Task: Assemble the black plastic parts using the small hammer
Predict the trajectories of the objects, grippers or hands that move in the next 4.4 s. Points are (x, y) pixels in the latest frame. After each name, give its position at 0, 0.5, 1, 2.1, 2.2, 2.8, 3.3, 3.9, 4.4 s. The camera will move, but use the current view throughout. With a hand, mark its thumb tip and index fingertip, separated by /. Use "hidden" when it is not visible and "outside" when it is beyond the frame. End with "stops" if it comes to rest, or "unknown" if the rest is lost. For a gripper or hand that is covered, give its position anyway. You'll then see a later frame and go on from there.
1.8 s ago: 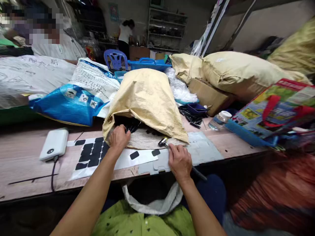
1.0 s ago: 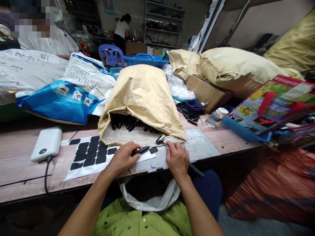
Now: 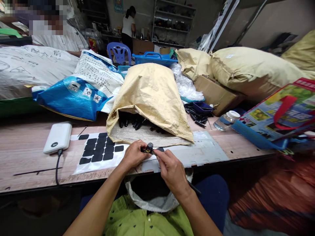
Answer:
small hammer: (156, 153) (169, 146) (170, 143) (171, 143) (171, 143) (170, 144) (171, 143) (169, 143) (156, 153)
black plastic part: hidden hidden hidden hidden hidden (135, 127) (149, 149) (149, 149) (145, 149)
left hand: (149, 154)/(149, 152) (149, 154)/(150, 151) (150, 147)/(150, 152) (145, 133)/(142, 131) (140, 127)/(136, 126) (138, 130)/(135, 130) (148, 153)/(146, 150) (149, 152)/(147, 149) (149, 151)/(147, 148)
right hand: (161, 156)/(155, 149) (172, 149)/(167, 142) (173, 145)/(170, 140) (173, 145)/(171, 140) (173, 145)/(171, 140) (173, 145)/(172, 141) (173, 145)/(172, 141) (172, 147)/(168, 139) (161, 156)/(154, 147)

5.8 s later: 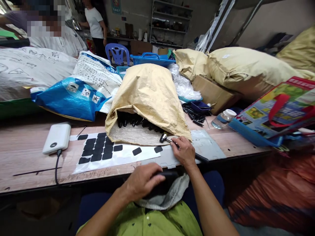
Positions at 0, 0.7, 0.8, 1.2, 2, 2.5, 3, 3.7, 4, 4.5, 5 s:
small hammer: (170, 140) (170, 140) (170, 140) (171, 141) (170, 141) (170, 141) (162, 156) (157, 156) (161, 156) (169, 142) (169, 143)
left hand: (163, 175)/(162, 175) (155, 191)/(156, 188) (156, 181)/(155, 181) (123, 125)/(119, 120) (123, 124)/(118, 125) (145, 153)/(145, 150) (146, 158)/(146, 154) (146, 159)/(146, 155) (145, 159)/(145, 155) (148, 158)/(146, 156) (147, 188)/(146, 191)
right hand: (173, 143)/(172, 139) (172, 142)/(172, 140) (172, 142)/(171, 140) (172, 142)/(171, 140) (172, 142)/(172, 140) (173, 142)/(171, 140) (165, 159)/(159, 150) (162, 163)/(154, 151) (166, 159)/(160, 149) (172, 144)/(169, 139) (171, 144)/(169, 139)

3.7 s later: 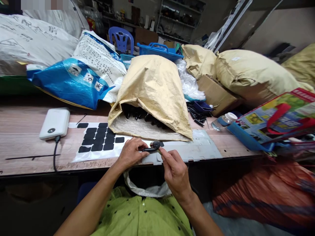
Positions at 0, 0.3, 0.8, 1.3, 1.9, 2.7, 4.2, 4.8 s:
small hammer: (160, 151) (164, 151) (171, 139) (170, 139) (171, 138) (175, 139) (161, 145) (162, 148)
left hand: (147, 152)/(148, 149) (146, 153)/(147, 149) (149, 152)/(148, 150) (146, 181)/(144, 183) (151, 190)/(150, 189) (155, 122)/(151, 122) (149, 146)/(150, 144) (149, 147)/(150, 144)
right hand: (165, 158)/(159, 146) (169, 155)/(164, 145) (173, 140)/(171, 135) (173, 141)/(171, 136) (173, 140)/(171, 136) (177, 141)/(176, 140) (163, 148)/(159, 139) (166, 149)/(161, 142)

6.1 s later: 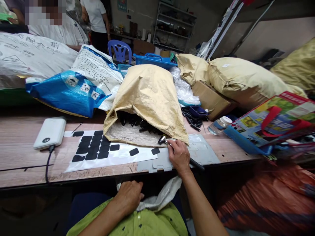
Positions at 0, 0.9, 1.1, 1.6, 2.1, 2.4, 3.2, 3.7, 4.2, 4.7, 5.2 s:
small hammer: (168, 144) (169, 143) (168, 144) (166, 146) (151, 152) (156, 150) (168, 145) stops
black plastic part: hidden hidden (144, 144) (144, 151) (141, 151) (143, 151) (143, 149) (144, 146) hidden hidden hidden
left hand: (141, 195)/(140, 192) (145, 127)/(144, 126) (145, 145)/(144, 143) (144, 153)/(145, 149) (144, 154)/(144, 151) (143, 154)/(145, 150) (145, 151)/(145, 149) (142, 143)/(141, 151) (150, 192)/(148, 191) (155, 195)/(156, 192) (138, 113)/(124, 108)
right hand: (170, 145)/(168, 141) (170, 145)/(168, 141) (169, 145)/(168, 141) (167, 147)/(163, 142) (154, 154)/(149, 146) (159, 153)/(154, 144) (169, 147)/(168, 142) stops

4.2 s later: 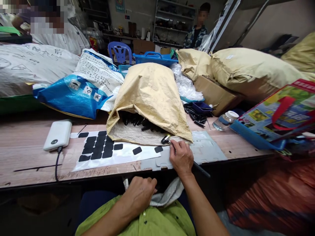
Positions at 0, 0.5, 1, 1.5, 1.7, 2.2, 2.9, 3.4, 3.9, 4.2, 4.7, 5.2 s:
small hammer: (171, 144) (171, 143) (171, 144) (172, 144) (171, 144) (172, 144) (171, 144) (164, 148) (156, 153) (159, 152) (173, 144) (173, 144)
black plastic part: hidden hidden hidden hidden hidden hidden (148, 151) (149, 151) (146, 151) (147, 152) (149, 151) (162, 186)
bunch of black plastic parts: (134, 121) (134, 121) (138, 115) (137, 116) (137, 119) (139, 122) (138, 125) stops
left hand: (155, 190)/(153, 190) (159, 193)/(161, 190) (140, 112)/(126, 109) (141, 111)/(135, 107) (146, 118)/(141, 113) (146, 129)/(143, 121) (152, 153)/(152, 147) (150, 153)/(152, 150) (149, 153)/(151, 152) (149, 153)/(152, 150) (149, 153)/(151, 151) (163, 187)/(166, 186)
right hand: (172, 145)/(171, 141) (173, 146)/(171, 140) (173, 146)/(172, 141) (173, 145)/(172, 141) (173, 146)/(172, 140) (173, 146)/(172, 141) (172, 146)/(171, 141) (166, 150)/(162, 144) (160, 156)/(154, 148) (163, 155)/(158, 147) (176, 145)/(173, 140) (176, 145)/(173, 140)

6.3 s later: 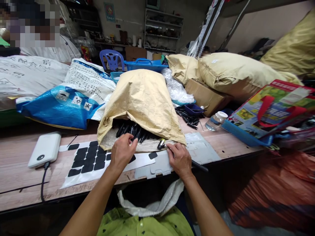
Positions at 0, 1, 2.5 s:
small hammer: (167, 148) (168, 148) (156, 159)
left hand: (137, 139)/(134, 139) (145, 160)/(144, 157) (144, 159)/(146, 158)
right hand: (169, 149)/(167, 144) (169, 150)/(167, 145) (160, 160)/(154, 153)

